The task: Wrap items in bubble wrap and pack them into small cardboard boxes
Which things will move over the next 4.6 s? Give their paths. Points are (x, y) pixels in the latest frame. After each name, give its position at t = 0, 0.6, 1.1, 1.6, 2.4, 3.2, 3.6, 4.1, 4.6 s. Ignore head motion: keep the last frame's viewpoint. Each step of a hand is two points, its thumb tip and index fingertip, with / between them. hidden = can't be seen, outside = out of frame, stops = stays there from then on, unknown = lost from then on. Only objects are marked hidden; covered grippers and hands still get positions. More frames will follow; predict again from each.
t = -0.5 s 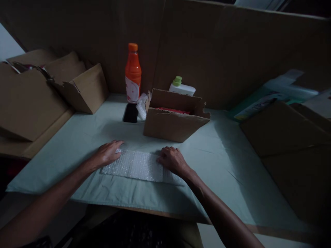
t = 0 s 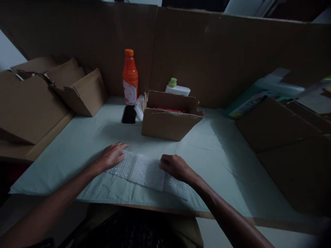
bubble wrap strip: (145, 172) (205, 211) (200, 193) (197, 199) (199, 183) (197, 180) (197, 177) (191, 172) (190, 176)
left hand: (123, 153)/(129, 147) (209, 157)/(210, 162) (178, 208)/(197, 202) (187, 202)/(192, 205) (190, 199)/(194, 190) (184, 204)/(196, 197) (188, 188)/(193, 182) (188, 189)/(191, 178) (183, 181)/(185, 172)
right hand: (164, 164)/(164, 168) (219, 211)/(215, 209) (222, 223)/(216, 208) (209, 247)/(199, 236) (233, 239)/(231, 215) (211, 212)/(200, 201) (214, 201)/(214, 190) (204, 193)/(195, 185) (204, 185)/(200, 176)

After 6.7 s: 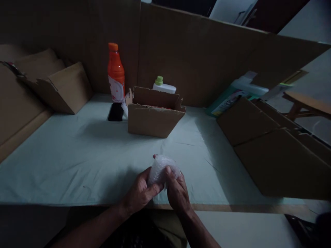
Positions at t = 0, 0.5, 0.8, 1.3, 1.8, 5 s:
bubble wrap strip: (162, 171) (154, 176) (153, 171) (194, 101) (139, 110) hidden
small cardboard box with red packets: (154, 115) (154, 115) (154, 115) (155, 114) (156, 114) (231, 127)
left hand: (165, 182)/(165, 176) (151, 187)/(158, 182) unknown
right hand: (165, 165)/(156, 160) (163, 180)/(156, 162) (161, 168)/(161, 173) (199, 102)/(194, 95) (140, 107)/(134, 109) (233, 145)/(229, 142)

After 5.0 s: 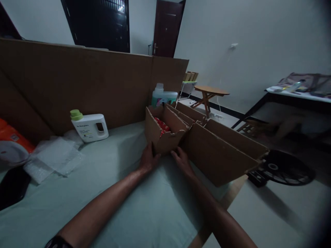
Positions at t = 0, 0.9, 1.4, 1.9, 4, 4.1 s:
small cardboard box with tissue packs: outside outside outside outside (67, 215) (73, 218)
bubble wrap strip: (57, 156) (57, 156) (57, 156) (57, 156) (57, 151) (73, 154)
left hand: (160, 155)/(153, 141) (165, 151)/(159, 144) (162, 200)/(158, 182) outside outside outside

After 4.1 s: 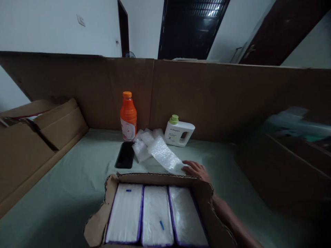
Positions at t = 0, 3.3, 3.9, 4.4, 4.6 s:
small cardboard box with tissue packs: (155, 215) (148, 227) (146, 216) (162, 191) (168, 188)
bubble wrap strip: (167, 158) (211, 190) (258, 228) stops
left hand: (120, 175)/(121, 174) (106, 240)/(106, 223) (118, 226)/(115, 209) (131, 214)/(125, 186) (139, 203)/(135, 180)
right hand: (185, 171)/(180, 171) (245, 200)/(250, 207) outside/(186, 209) (211, 218)/(205, 201) (212, 206)/(194, 192)

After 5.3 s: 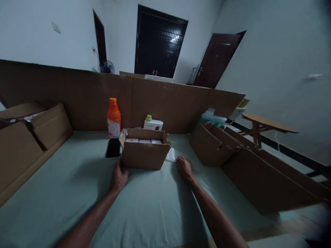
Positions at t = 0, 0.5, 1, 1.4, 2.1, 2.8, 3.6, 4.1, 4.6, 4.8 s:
bubble wrap strip: (171, 155) (176, 201) (164, 237) (143, 237) (145, 223) (145, 225) (147, 136) (147, 139) stops
left hand: (127, 168)/(123, 156) (157, 218)/(154, 208) unknown
right hand: (174, 158)/(175, 159) (188, 206)/(184, 205) (172, 242)/(166, 233) (148, 227)/(141, 218) (182, 215)/(180, 211) (170, 220)/(167, 197) (168, 136)/(163, 130) (166, 137)/(164, 133) (163, 133)/(163, 140) (178, 147)/(176, 148)

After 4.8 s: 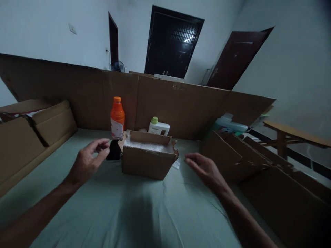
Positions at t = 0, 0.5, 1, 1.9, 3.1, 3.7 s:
small cardboard box with tissue packs: (148, 156) (167, 169) (166, 198) (297, 229) hidden hidden
bubble wrap strip: (149, 146) (167, 161) (167, 188) (301, 216) hidden hidden
bubble wrap strip: hidden hidden (152, 147) (152, 147) (160, 148) (144, 147)
long cardboard box with white product package: (18, 148) (18, 148) (18, 148) (18, 148) (18, 148) outside
left hand: (110, 147)/(110, 140) (145, 172)/(137, 152) (143, 205)/(137, 194) outside/(239, 208) (99, 221)/(106, 211) outside
right hand: (185, 158)/(184, 159) (182, 183)/(182, 180) (198, 228)/(196, 216) outside (169, 161)/(167, 160) (141, 161)/(141, 156)

